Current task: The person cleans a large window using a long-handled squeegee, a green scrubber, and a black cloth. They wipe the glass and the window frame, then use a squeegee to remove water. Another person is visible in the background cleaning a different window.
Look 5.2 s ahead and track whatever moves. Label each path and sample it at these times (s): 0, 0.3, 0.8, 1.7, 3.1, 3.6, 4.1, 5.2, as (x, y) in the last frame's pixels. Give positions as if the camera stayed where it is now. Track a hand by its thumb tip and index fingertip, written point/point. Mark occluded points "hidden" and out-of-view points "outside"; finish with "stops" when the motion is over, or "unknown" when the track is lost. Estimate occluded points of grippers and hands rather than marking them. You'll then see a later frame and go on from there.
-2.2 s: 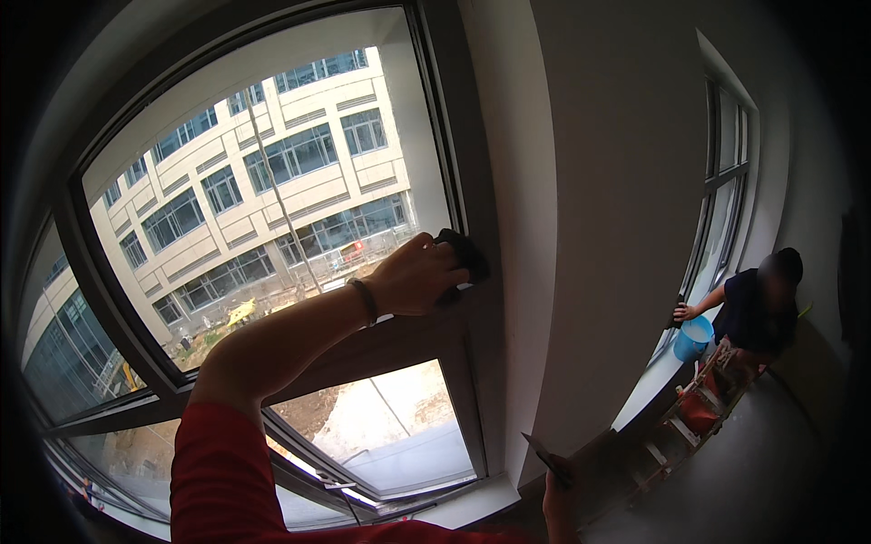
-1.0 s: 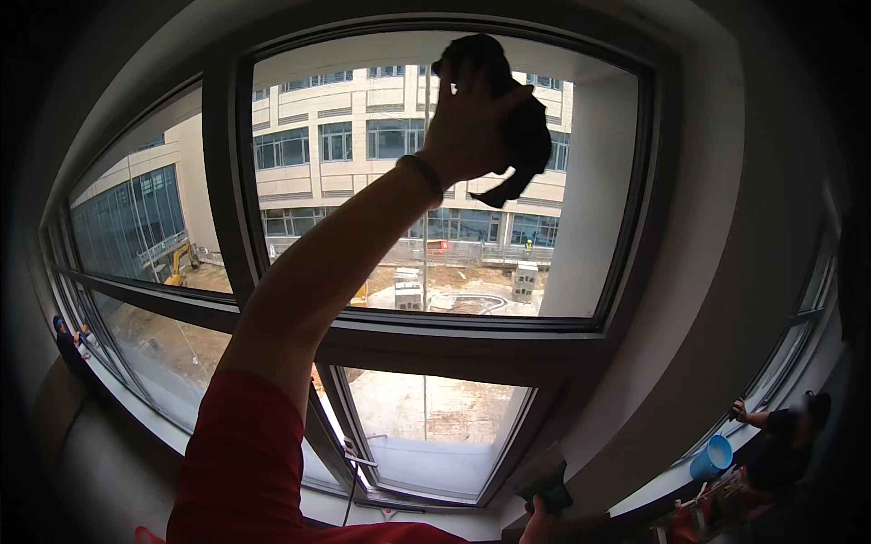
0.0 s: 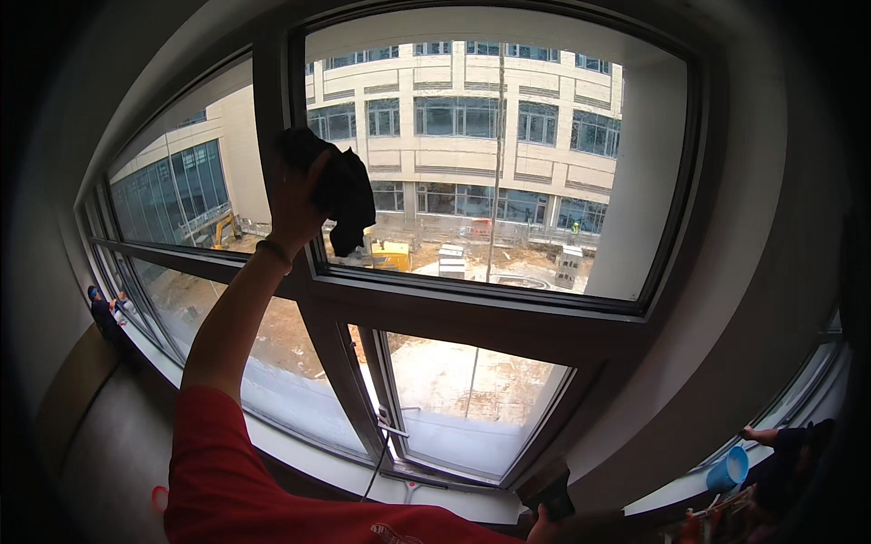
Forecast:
black cloth: (338, 184) (498, 233) (336, 280) (543, 439) (577, 399) (592, 321) (554, 337) (576, 484)
green wide-blade scraper: (547, 490) (542, 476) (530, 486) (583, 494) (633, 370) (651, 456) (640, 503) (596, 520)
left hand: (342, 191)/(335, 149) (487, 252)/(506, 217) (335, 286)/(332, 253) (530, 442)/(539, 425) (601, 355)/(608, 373) (618, 326)/(624, 310) (564, 347)/(571, 341) (591, 453)/(604, 452)
right hand: (539, 506)/(549, 501) (531, 489)/(540, 484) (525, 501)/(537, 498) (569, 514)/(582, 510) (648, 368)/(678, 351) (657, 471)/(693, 461) (635, 523)/(664, 521) (599, 530)/(592, 514)

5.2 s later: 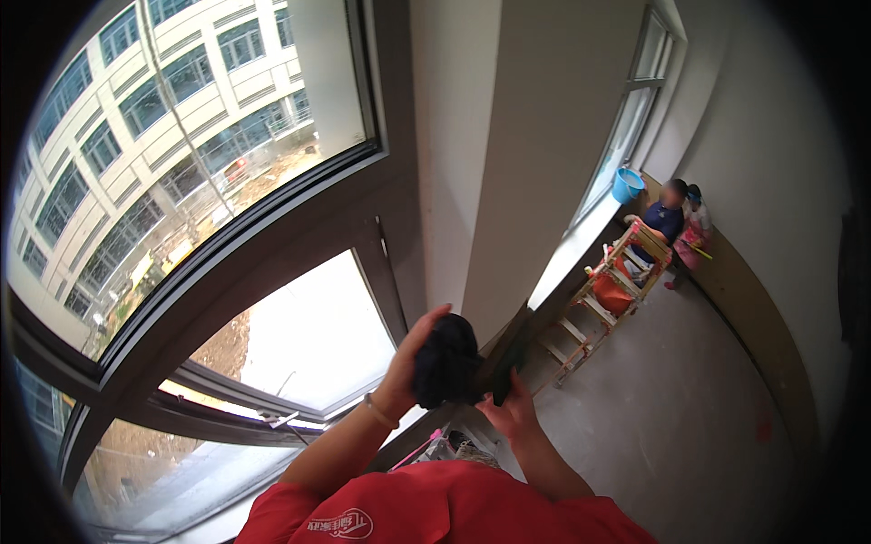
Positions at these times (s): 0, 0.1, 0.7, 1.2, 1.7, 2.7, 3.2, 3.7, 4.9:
black cloth: (445, 360) (457, 378) (400, 139) (423, 303) (390, 265) (272, 405) (303, 340) (189, 429) (254, 439)
green wide-blade scraper: (504, 360) (486, 359) (506, 358) (513, 387) (506, 391) (447, 407) (481, 417) (439, 411) (436, 426)
left hand: (431, 324)/(446, 309) (458, 359)/(457, 330) (401, 180)/(421, 159) (415, 323)/(417, 316) (374, 295)/(389, 275) (236, 403)/(214, 399) (350, 318)/(325, 303) (210, 436)/(198, 415) (267, 438)/(264, 434)
right hand: (516, 368)/(495, 358) (501, 367)/(478, 359) (527, 367)/(521, 353) (532, 389)/(527, 381) (522, 391)/(517, 384) (465, 411)/(463, 400) (493, 415)/(494, 405) (456, 408)/(455, 399) (448, 424)/(449, 414)

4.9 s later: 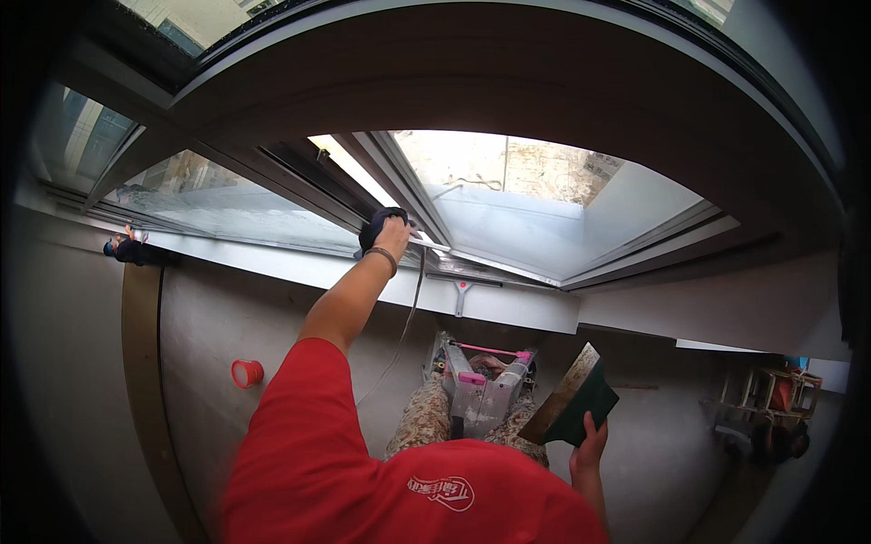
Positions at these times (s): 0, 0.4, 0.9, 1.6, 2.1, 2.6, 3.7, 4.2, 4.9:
black cloth: (382, 227) (399, 229) (326, 135) (667, 191) (564, 338) (497, 401) (530, 417) (490, 395) (489, 410)
green wide-blade scraper: (574, 400) (564, 364) (573, 389) (585, 424) (606, 393) (582, 393) (565, 385) (563, 385) (682, 449)
left hand: (399, 238)/(398, 231) (370, 221)/(348, 202) (273, 133)/(286, 95) (711, 183)/(649, 142) (573, 391)/(591, 359) (494, 423)/(509, 417) (506, 451)/(532, 448) (440, 411)/(447, 413) (525, 416)/(553, 403)
right hand: (588, 415)/(594, 401) (577, 388)/(585, 371) (582, 416)/(592, 401) (603, 443)/(611, 433) (610, 418)/(622, 413) (591, 412)/(601, 410) (581, 399)/(589, 402) (581, 406)/(594, 406) (688, 469)/(681, 477)

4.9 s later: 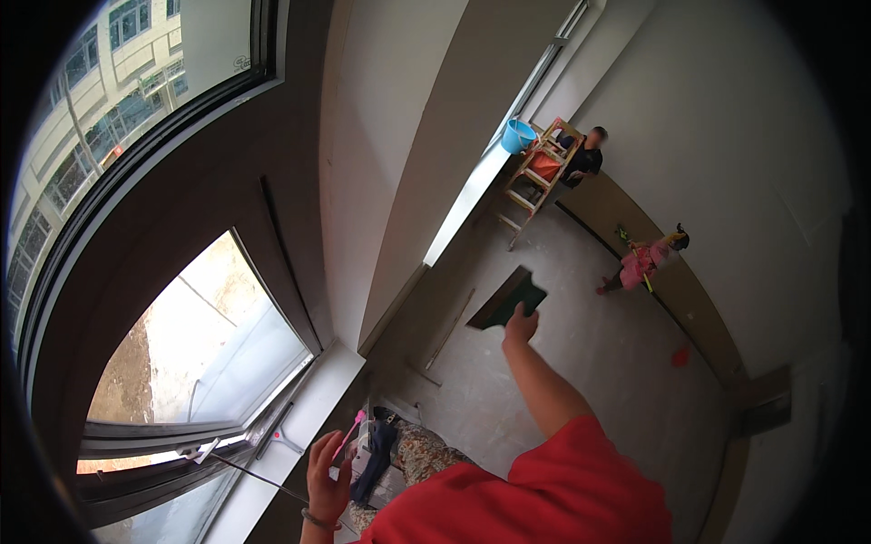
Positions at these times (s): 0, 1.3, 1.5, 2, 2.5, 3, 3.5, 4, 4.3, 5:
black cloth: (377, 456) (377, 456) (377, 456) (377, 456) (377, 456) (389, 469) (337, 446) (295, 442) (311, 426) (322, 450)
green wide-blade scraper: (509, 299) (342, 391) (338, 387) (330, 379) stops
gray squeegee with red dot: (278, 435) (278, 435) (278, 435) (278, 435) (297, 431) (341, 442) (294, 451) (327, 406) (353, 383) (317, 371)
left hand: (348, 470)/(343, 445) (358, 471)/(338, 462) (365, 467)/(344, 457) (369, 467)/(355, 455) (369, 467)/(357, 460) (380, 499)/(371, 497) (294, 463)/(297, 452) (281, 436)/(283, 421) (262, 443)/(269, 412) (299, 511)/(281, 487)
right hand: (522, 304)/(530, 311) (335, 393)/(326, 385) (330, 385)/(325, 377) (311, 445)/(295, 440) (319, 438)/(313, 434) (377, 443)/(365, 429) (346, 467)/(346, 462) (373, 419)/(366, 435) (376, 408)/(380, 400) (347, 409)/(341, 396)

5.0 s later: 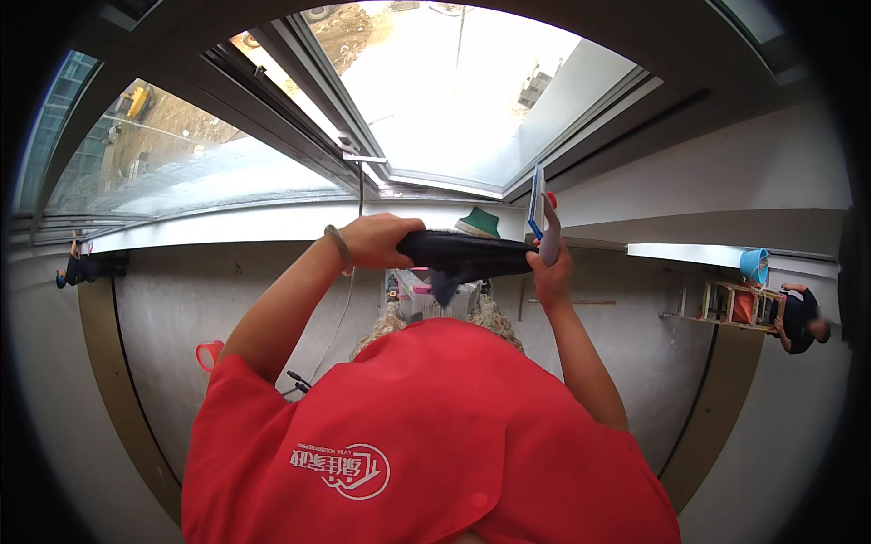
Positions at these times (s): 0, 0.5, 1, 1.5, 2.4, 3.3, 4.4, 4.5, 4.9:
black cloth: (460, 254) (437, 301) hidden hidden hidden hidden hidden hidden hidden
gray squeegee with red dot: (547, 211) (498, 269) hidden hidden hidden hidden hidden hidden outside
left hand: (415, 267)/(425, 238) (397, 318)/(401, 293) (417, 265)/(420, 249) (432, 236)/(434, 223) (420, 253)/(421, 242) (406, 259)/(409, 249) (399, 255)/(403, 247) (402, 247)/(407, 238) (404, 262)/(412, 253)
right hand: (530, 254)/(537, 243) (504, 303)/(517, 296) (739, 81)/(757, 67) unknown

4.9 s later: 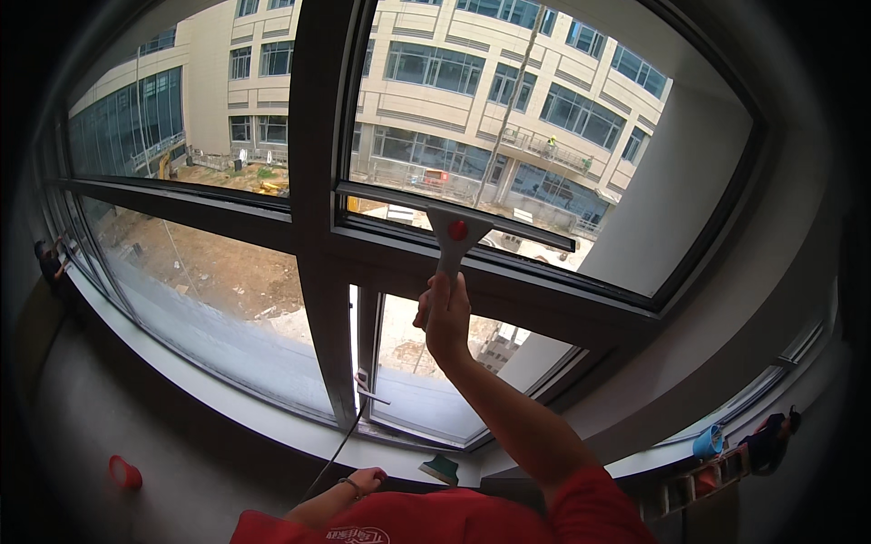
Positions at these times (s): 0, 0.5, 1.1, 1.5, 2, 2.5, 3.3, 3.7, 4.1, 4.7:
gray squeegee with red dot: (457, 230) (457, 301) (436, 462) (446, 437) (621, 82) outside (498, 231) (469, 319) (465, 434) (500, 498)
left hand: (376, 482)/(383, 477) (377, 454)/(381, 453) (498, 412)/(504, 414) (432, 425)/(435, 423) (282, 426)/(274, 421) (313, 438)/(292, 417) (344, 431)/(338, 419) (341, 433)/(348, 441) (369, 438)/(368, 438) (331, 536)/(332, 523)
right hand: (439, 270)/(429, 282) (436, 349)/(432, 355) (436, 477)/(445, 464) (445, 473)/(456, 454) (609, 151)/(571, 158) outside/(562, 3) (490, 269)/(469, 284) (458, 374)/(453, 378) (472, 470)/(476, 465) (488, 517)/(500, 514)

